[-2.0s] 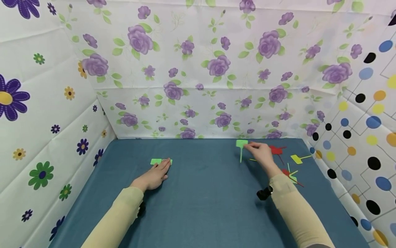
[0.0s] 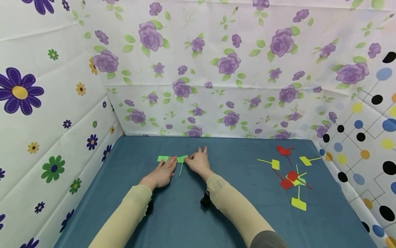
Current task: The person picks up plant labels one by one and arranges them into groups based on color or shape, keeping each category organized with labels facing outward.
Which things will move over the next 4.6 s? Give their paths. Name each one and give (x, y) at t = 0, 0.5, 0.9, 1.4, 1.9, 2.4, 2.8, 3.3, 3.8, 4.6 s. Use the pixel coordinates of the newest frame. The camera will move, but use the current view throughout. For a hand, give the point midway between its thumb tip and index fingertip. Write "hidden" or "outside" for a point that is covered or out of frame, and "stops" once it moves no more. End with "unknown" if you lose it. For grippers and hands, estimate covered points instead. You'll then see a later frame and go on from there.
right hand: (184, 159) (186, 159) (186, 159) (186, 160) (187, 159) (188, 158) (188, 158) (190, 157) (190, 157) (193, 156)

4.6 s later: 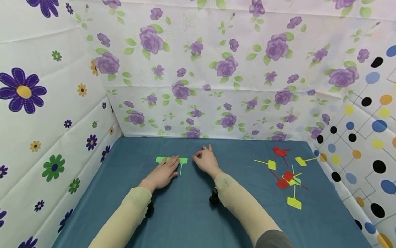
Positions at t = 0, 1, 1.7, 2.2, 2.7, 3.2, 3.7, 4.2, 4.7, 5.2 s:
green plant label: (297, 180) (297, 180) (297, 180) (297, 180) (297, 180) (297, 180) (292, 178) (283, 172) stops
yellow plant label: (292, 182) (292, 182) (292, 182) (292, 182) (290, 180) (289, 178) (285, 174) (276, 166) stops
right hand: (191, 156) (200, 156) (202, 156) (219, 156) (269, 163) (287, 166) (282, 164) (274, 159) (282, 162) (270, 156)

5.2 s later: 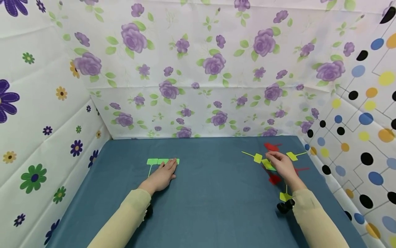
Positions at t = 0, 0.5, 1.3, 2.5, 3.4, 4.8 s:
right hand: (262, 153) (264, 154) (268, 166) (270, 173) (272, 173) (278, 168)

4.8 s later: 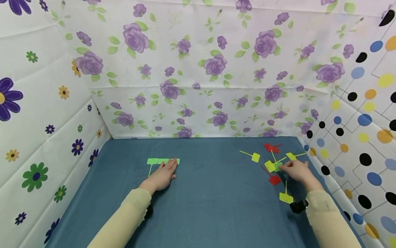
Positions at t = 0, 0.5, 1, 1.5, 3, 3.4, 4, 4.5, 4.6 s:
green plant label: (278, 167) (294, 158) (291, 149) (273, 151) (229, 151) (226, 146) (211, 151) (187, 156) (186, 155)
right hand: (278, 168) (294, 159) (289, 149) (271, 150) (228, 152) (226, 148) (209, 148) (189, 151) (188, 151)

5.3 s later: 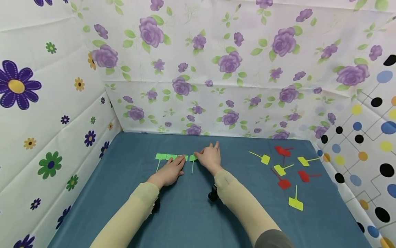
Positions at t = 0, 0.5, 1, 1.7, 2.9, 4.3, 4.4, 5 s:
left hand: (183, 165) (184, 164) (184, 164) (184, 163) (189, 159) unknown
right hand: (195, 154) (195, 155) (196, 155) (199, 154) (204, 154) (259, 168) (262, 169) (271, 170)

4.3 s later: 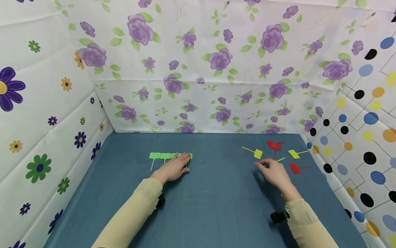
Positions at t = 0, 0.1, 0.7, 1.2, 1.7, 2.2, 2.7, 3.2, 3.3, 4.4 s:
right hand: (252, 163) (255, 164) (263, 164) (265, 164) (277, 167) (283, 171) (282, 176) (281, 181) (280, 184) (281, 192)

